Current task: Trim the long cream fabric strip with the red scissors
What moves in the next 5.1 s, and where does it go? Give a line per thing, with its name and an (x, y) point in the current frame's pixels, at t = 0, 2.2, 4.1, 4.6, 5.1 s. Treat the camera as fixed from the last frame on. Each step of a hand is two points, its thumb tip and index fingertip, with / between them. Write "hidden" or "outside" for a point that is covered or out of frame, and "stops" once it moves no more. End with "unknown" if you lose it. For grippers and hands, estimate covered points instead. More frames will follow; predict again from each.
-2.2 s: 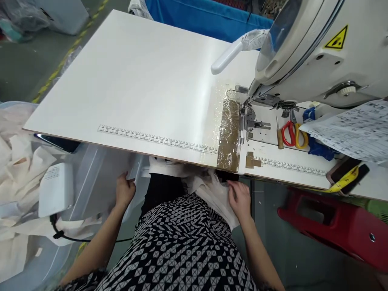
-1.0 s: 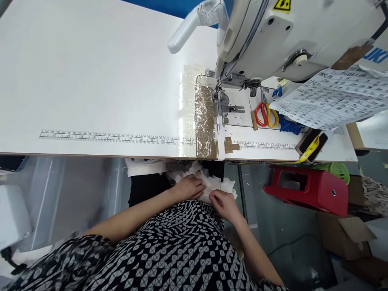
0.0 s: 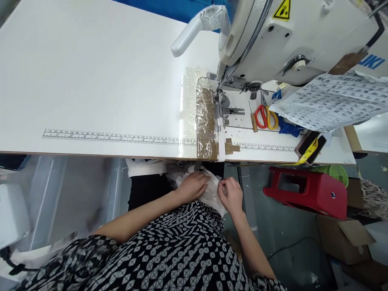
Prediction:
long cream fabric strip: (212, 187) (165, 136) (160, 135) (179, 136) (176, 137)
left hand: (206, 184)/(209, 180) (55, 130)/(73, 122) unknown
right hand: (221, 183)/(220, 186) (266, 154)/(258, 144) (246, 159)/(246, 146) (255, 155)/(256, 143) (249, 158)/(255, 149)

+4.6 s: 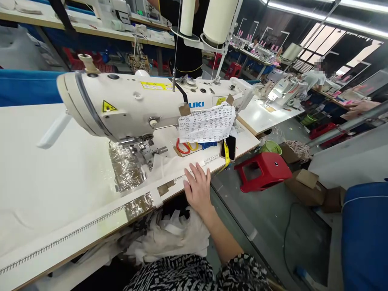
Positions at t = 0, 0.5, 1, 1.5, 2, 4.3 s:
long cream fabric strip: (85, 217) (79, 221) (49, 278) (84, 264) hidden hidden
long cream fabric strip: hidden hidden hidden hidden (145, 245) (82, 235)
right hand: (186, 181)/(184, 170) (183, 187)/(184, 176) (167, 220)/(165, 215) (165, 225)/(175, 227) (160, 237)/(154, 239) unknown

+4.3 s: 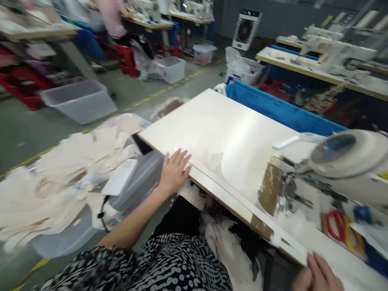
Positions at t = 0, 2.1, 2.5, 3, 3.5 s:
long cream fabric strip: (233, 198) (248, 200) (210, 196) (207, 210) hidden
bundle of cream fabric strips: (226, 252) (226, 252) (226, 252) (219, 242) (212, 227)
left hand: (189, 165)/(190, 156) (211, 192)/(228, 181) (173, 170)/(175, 163) (184, 206)/(191, 191) (190, 195)/(193, 191)

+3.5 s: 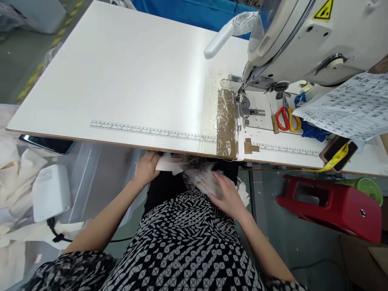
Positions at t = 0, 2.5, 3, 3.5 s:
right hand: (208, 193)/(211, 172) (355, 172)/(338, 169) outside/(386, 144) outside/(386, 197)

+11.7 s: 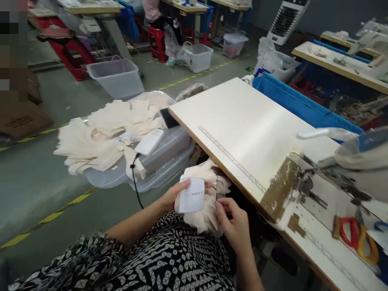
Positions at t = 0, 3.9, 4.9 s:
bundle of cream fabric strips: (204, 198) (180, 180) (190, 170)
white paper slip: (192, 196) (195, 182) (200, 179)
thin white tie: hidden (197, 170) (207, 165)
right hand: (219, 206)/(217, 207) (198, 173)/(197, 179) (203, 183)/(196, 169)

